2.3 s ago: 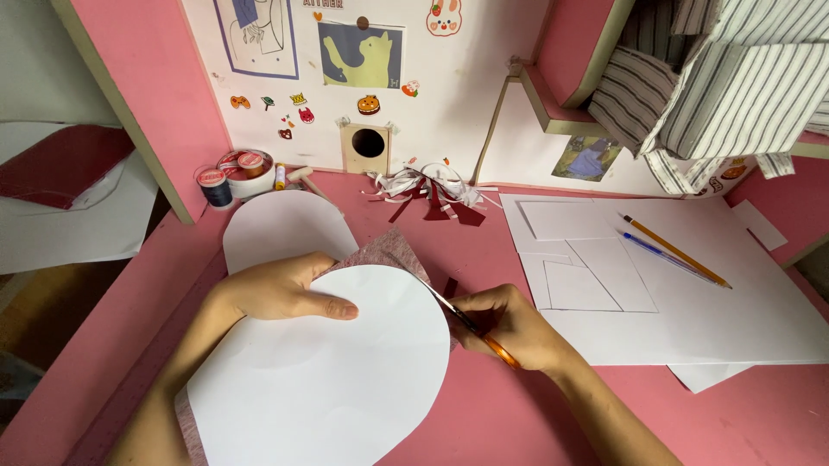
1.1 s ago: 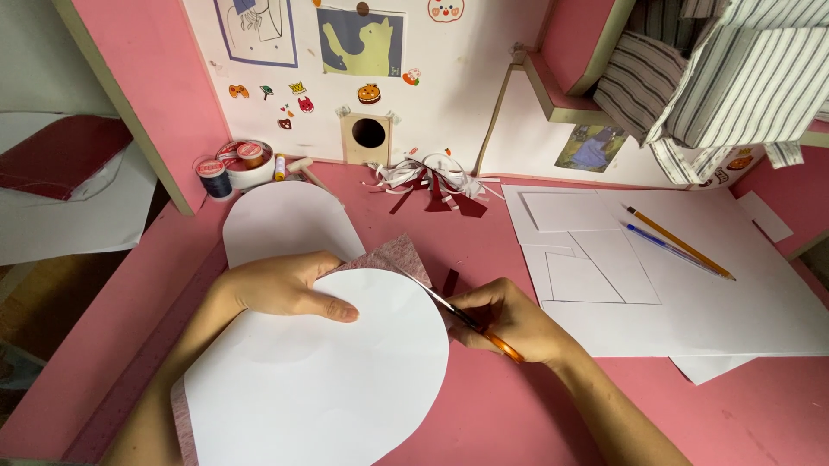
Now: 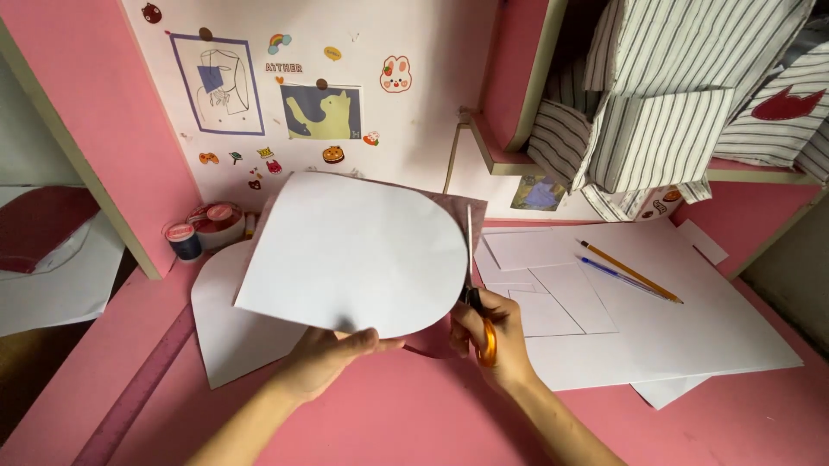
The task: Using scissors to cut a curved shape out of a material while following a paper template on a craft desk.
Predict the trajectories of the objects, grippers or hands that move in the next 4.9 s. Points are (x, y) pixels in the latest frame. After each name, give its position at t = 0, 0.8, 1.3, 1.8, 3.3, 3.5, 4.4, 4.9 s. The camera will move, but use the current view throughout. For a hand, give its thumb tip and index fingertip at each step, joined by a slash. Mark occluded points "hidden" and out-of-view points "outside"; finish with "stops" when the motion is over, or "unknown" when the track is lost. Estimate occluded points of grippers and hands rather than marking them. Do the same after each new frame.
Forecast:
orange-handled scissors: (474, 298) (467, 303) (467, 300) (465, 301) (463, 301) (461, 301) stops
white paper template with maroon backing: (356, 255) (329, 250) (328, 239) (327, 240) (321, 234) stops
left hand: (374, 335)/(394, 291) (379, 310)/(388, 307) (374, 307)/(380, 315) (372, 311)/(390, 324) (367, 301)/(381, 313) (366, 301)/(380, 315) (354, 310)/(365, 317) (347, 309)/(358, 313)
right hand: (451, 306)/(465, 329) (442, 310)/(442, 313) (444, 315)/(447, 314) (440, 312)/(438, 306) (439, 314)/(441, 301) (438, 313)/(441, 301) (437, 317)/(436, 303) (431, 323)/(433, 307)

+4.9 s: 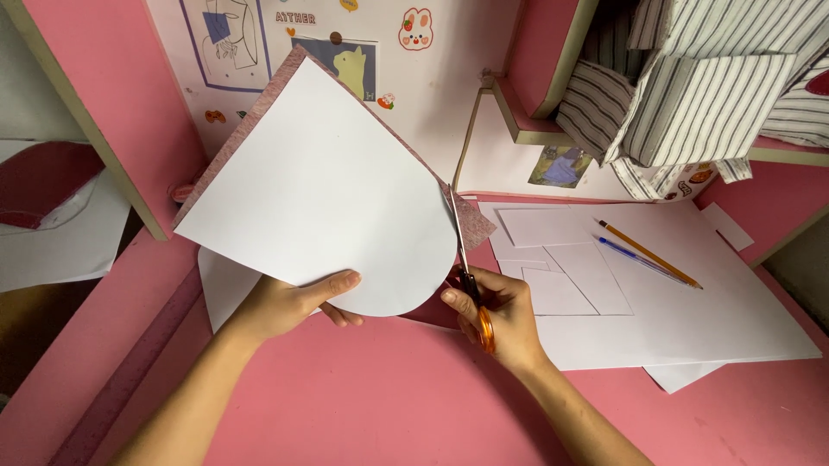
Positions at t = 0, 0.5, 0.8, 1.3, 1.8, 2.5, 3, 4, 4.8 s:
orange-handled scissors: (468, 278) (465, 281) (466, 280) (460, 278) (455, 282) (449, 282) (455, 278) stops
white paper template with maroon backing: (324, 198) (325, 200) (333, 209) (329, 210) (326, 215) (330, 222) (341, 219) (344, 213) (342, 211)
left hand: (355, 276)/(367, 281) (349, 279)/(361, 285) (358, 282)/(358, 283) (348, 281)/(352, 272) (338, 285)/(339, 276) (335, 288)/(338, 289) (345, 276)/(349, 237) (351, 258)/(346, 213) (350, 259)/(345, 211)
right hand: (441, 295)/(443, 279) (442, 299)/(442, 284) (443, 293)/(460, 310) (436, 293)/(456, 308) (432, 297)/(443, 303) (427, 296)/(432, 306) (431, 292)/(451, 312) (435, 292)/(445, 301) (441, 291)/(443, 301)

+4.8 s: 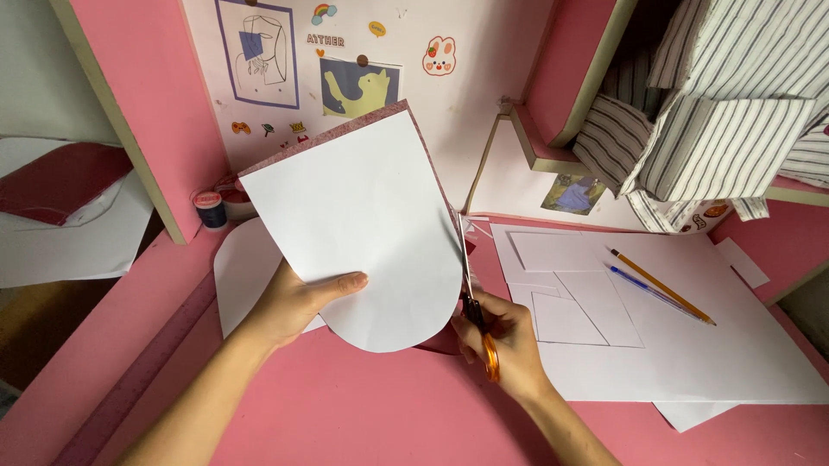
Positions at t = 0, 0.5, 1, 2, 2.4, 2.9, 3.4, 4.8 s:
white paper template with maroon backing: (360, 230) (362, 229) (361, 230) (362, 243) (364, 242) (362, 242) (372, 253) (379, 257)
left hand: (365, 279)/(362, 230) (368, 281)/(365, 232) (367, 281)/(364, 230) (361, 285)/(357, 226) (362, 285)/(359, 226) (360, 285)/(356, 226) (364, 293)/(364, 234) (367, 278)/(369, 247)
right hand: (453, 316)/(454, 326) (457, 315)/(451, 324) (459, 317)/(449, 327) (455, 319)/(444, 327) (454, 312)/(443, 324) (458, 321)/(447, 330) (453, 317)/(447, 323) (471, 332)/(460, 332)

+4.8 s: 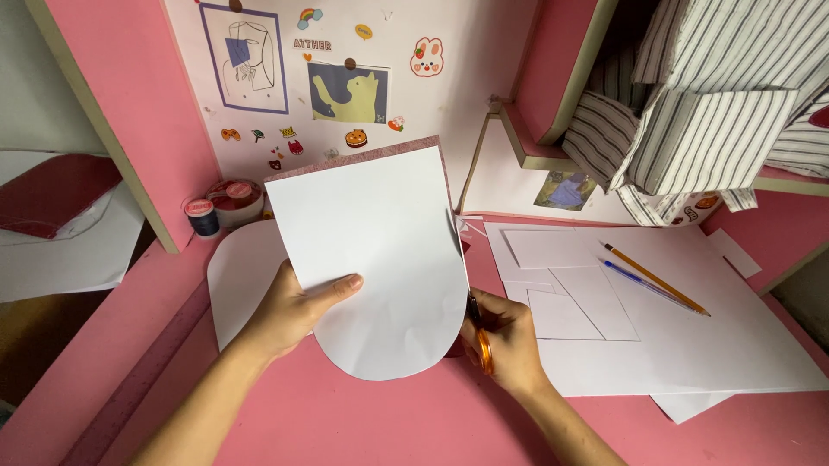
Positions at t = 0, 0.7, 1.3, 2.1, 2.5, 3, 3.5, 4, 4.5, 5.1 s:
orange-handled scissors: (473, 306) (474, 306) (476, 308) (483, 306) (485, 305) (489, 303) (490, 303) (487, 295) (472, 296) (497, 318)
white paper template with maroon backing: (372, 259) (378, 267) (383, 276) (396, 296) (399, 300) (402, 308) (403, 312) (399, 306) (342, 214) (310, 215)
left hand: (360, 280)/(361, 250) (364, 287)/(368, 253) (367, 292)/(371, 256) (376, 305)/(379, 265) (377, 309)/(384, 269) (381, 313)/(389, 274) (382, 317)/(391, 280) (378, 317)/(387, 285) (279, 217)/(283, 214) (255, 215)/(252, 205)
right hand: (466, 331)/(455, 331) (462, 321)/(452, 329) (461, 321)/(445, 316) (457, 320)/(447, 289) (459, 317)/(450, 285) (467, 316)/(454, 291) (470, 316)/(458, 295) (469, 309)/(460, 300) (451, 301)/(449, 310) (513, 345)/(470, 305)

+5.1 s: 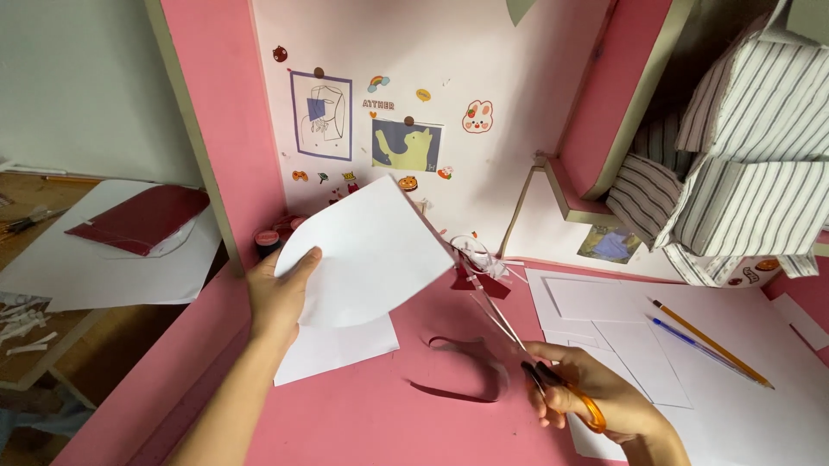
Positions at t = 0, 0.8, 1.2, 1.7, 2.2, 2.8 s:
orange-handled scissors: (534, 368) (566, 320) (544, 331) (482, 367) (492, 352) (489, 352)
white paper template with maroon backing: (363, 254) (459, 293) (406, 264) (347, 231) (376, 249) (373, 249)
left hand: (317, 251)/(314, 241) (360, 325)/(402, 267) (411, 308)/(411, 307) (374, 279)/(374, 278) (403, 301)/(407, 303) (402, 301)/(405, 305)
right hand: (549, 396)/(506, 351) (521, 338)/(535, 343) (511, 344)/(513, 327) (469, 382)/(468, 388) (470, 363)/(470, 363) (466, 361)/(471, 366)

